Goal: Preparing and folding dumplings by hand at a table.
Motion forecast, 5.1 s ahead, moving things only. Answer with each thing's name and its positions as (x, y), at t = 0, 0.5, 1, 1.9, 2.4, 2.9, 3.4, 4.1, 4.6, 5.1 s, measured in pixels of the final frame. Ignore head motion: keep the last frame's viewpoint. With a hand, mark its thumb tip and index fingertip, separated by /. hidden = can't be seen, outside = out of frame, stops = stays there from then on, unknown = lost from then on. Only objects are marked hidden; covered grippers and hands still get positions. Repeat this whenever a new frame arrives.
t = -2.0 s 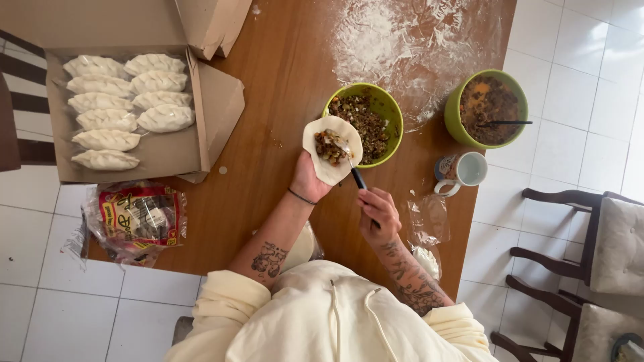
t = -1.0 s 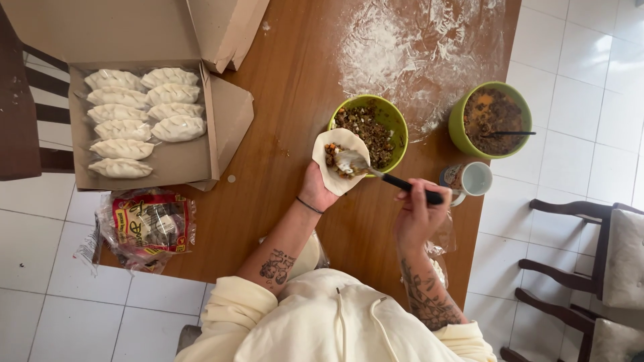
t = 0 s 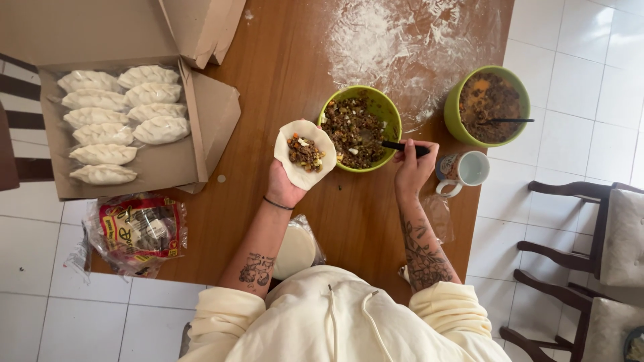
dumpling wrapper with filling: (305, 154) (311, 155) (328, 159) (331, 164) (329, 161) (324, 156) (322, 157) (326, 154) (323, 155) (329, 158)
metal spoon with black handle: (390, 145) (400, 150) (348, 185) (371, 187) (387, 186) (379, 193) (378, 192) (344, 194) (371, 181) (357, 188)
left hand: (282, 136)/(307, 127) (289, 138)/(313, 129) (311, 137)/(332, 133) (319, 142)/(337, 140) (316, 141)/(337, 138) (309, 136)/(329, 130) (310, 135)/(327, 131) (305, 140)/(323, 131) (306, 141)/(323, 132) (310, 143)/(327, 132)
right hand: (411, 139)/(413, 143) (432, 150)/(433, 152) (362, 213)/(365, 215) (403, 197)/(409, 198) (418, 202)/(426, 203) (397, 215)/(407, 217) (398, 216)/(409, 219) (361, 217)/(372, 220) (406, 194)/(404, 194) (373, 205)/(384, 206)

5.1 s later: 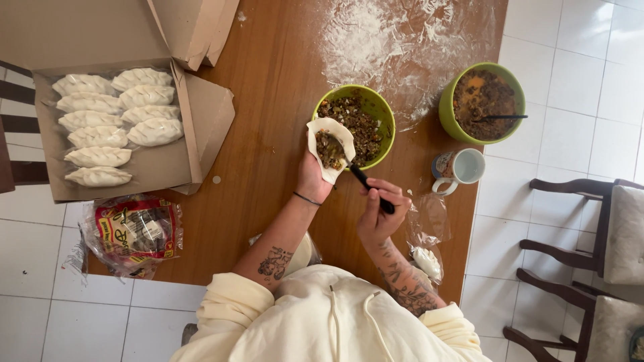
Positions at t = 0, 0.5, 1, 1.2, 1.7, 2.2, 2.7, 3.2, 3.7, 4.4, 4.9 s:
dumpling wrapper with filling: (330, 149) (327, 149) (317, 148) (311, 148) (317, 152) (333, 159) (343, 165) (342, 163) (336, 162) (352, 215) (357, 230)
metal spoon with black handle: (356, 172) (366, 165) (372, 158) (377, 153) (371, 150) (378, 137) stops
left hand: (310, 134)/(327, 123) (306, 134)/(325, 125) (299, 127)/(321, 121) (292, 126)/(315, 120) (301, 134)/(320, 122) (321, 139)/(339, 125) (332, 144)/(352, 134) (329, 145)/(350, 132) (319, 142)/(340, 129) (345, 194)/(367, 190) (354, 213)/(374, 206)
right hand: (373, 191)/(384, 192) (399, 172)/(398, 174) (378, 178)/(387, 186) (382, 177)/(393, 166) (380, 173)/(384, 163) (456, 162)/(464, 160) (418, 168)/(409, 142) (360, 173)/(356, 140) (334, 224)/(361, 182) (392, 214)/(371, 195) (384, 236)/(375, 215)

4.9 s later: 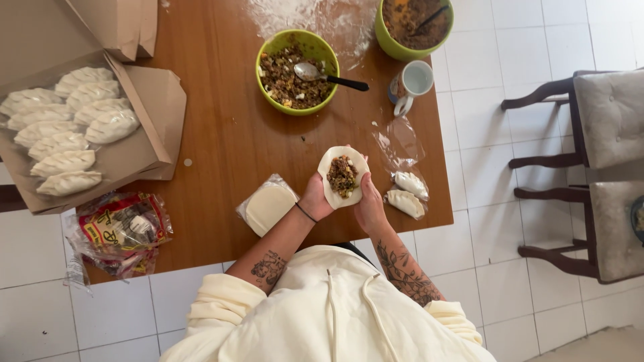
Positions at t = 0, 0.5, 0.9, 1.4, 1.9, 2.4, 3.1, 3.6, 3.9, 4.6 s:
dumpling wrapper with filling: (342, 176) (346, 179) (342, 177) (339, 170) (337, 167) (335, 182) (338, 196) (340, 191) stops
left hand: (333, 160)/(350, 148) (335, 165)/(350, 159) (328, 160)/(337, 151) (326, 159)/(328, 156) (334, 157)/(331, 161) (333, 158)/(345, 170) (343, 173)/(353, 192) (339, 166)/(349, 176) (344, 178)/(347, 181) (340, 195)/(337, 180)
right hand: (368, 173)/(356, 159) (366, 174)/(352, 165) (356, 178)/(353, 155) (341, 186)/(349, 154) (340, 191)/(343, 155) (370, 165)/(361, 151) (360, 177)/(349, 176) (363, 174)/(359, 175) (359, 180)/(352, 179) (354, 187)/(355, 186)

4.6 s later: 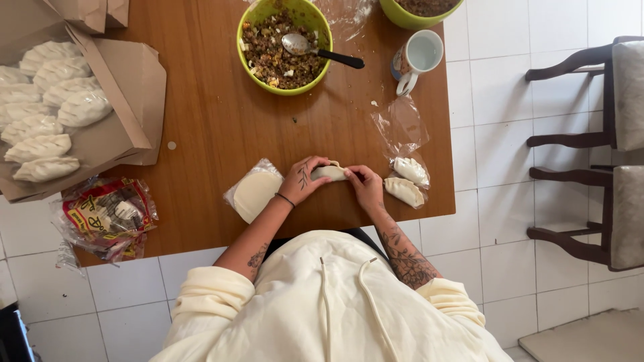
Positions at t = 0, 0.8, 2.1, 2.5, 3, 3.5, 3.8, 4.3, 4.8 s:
left hand: (330, 179)/(327, 163) (336, 169)/(330, 166) (312, 163)/(313, 156) (314, 173)/(310, 170) (319, 169)/(313, 164) (325, 172)/(320, 163) (323, 171)/(316, 167) (320, 167)/(315, 163) (319, 168)/(312, 151)
right hand: (346, 170)/(348, 168) (341, 173)/(342, 164) (334, 168)/(334, 163) (327, 168)/(326, 160) (330, 163)/(331, 160) (332, 167)/(331, 162) (331, 166)/(330, 163) (328, 168)/(327, 161) (324, 168)/(322, 163)

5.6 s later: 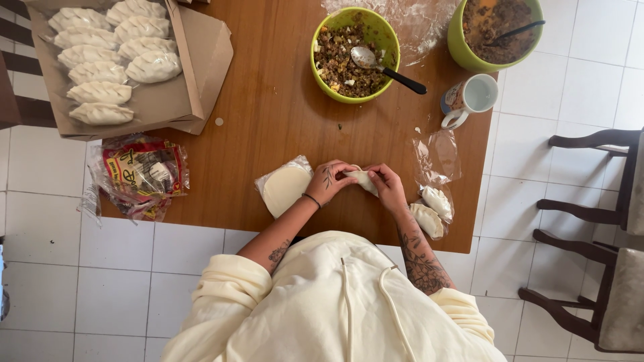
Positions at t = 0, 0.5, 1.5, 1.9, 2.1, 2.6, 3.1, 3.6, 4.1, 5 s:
dumpling wrapper with filling: (362, 180) (366, 180) (362, 176) (362, 179) (362, 178) (355, 180) (372, 181) (369, 182) (370, 181) (376, 178)
left hand: (356, 180)/(355, 169) (356, 174)/(354, 172) (349, 173)/(344, 170) (353, 173)/(348, 172) (353, 176)/(350, 171) (354, 182)/(348, 152) (370, 178)/(368, 171) (370, 181)/(371, 170) (375, 176)/(370, 172) (374, 168)/(368, 166)
right hand: (370, 172)/(367, 172) (370, 172)/(363, 169) (362, 173)/(365, 169) (360, 173)/(360, 170) (360, 171)/(361, 168) (352, 177)/(354, 173) (387, 179)/(390, 170) (376, 182)/(378, 173) (376, 181)/(379, 175) (385, 181)/(390, 169)

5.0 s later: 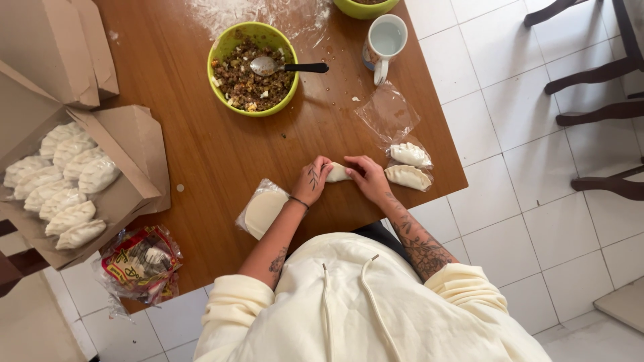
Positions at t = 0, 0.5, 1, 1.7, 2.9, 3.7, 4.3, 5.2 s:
dumpling wrapper with filling: (338, 172) (324, 165) (314, 164) (315, 162) (315, 169) (319, 172) (311, 174) (311, 176)
left hand: (332, 164)/(328, 164) (315, 157)/(317, 149) (316, 153)/(311, 154) (315, 153)/(313, 153) (315, 161)/(311, 157) (315, 165)/(316, 163) (305, 171)/(303, 168) (306, 174)/(304, 167)
right hand: (347, 171)/(347, 158) (335, 162)/(331, 160) (328, 159)/(326, 156) (323, 163)/(327, 159) (324, 162)/(326, 158) (320, 167)/(327, 163) (319, 166)/(321, 163) (310, 171)/(307, 164)

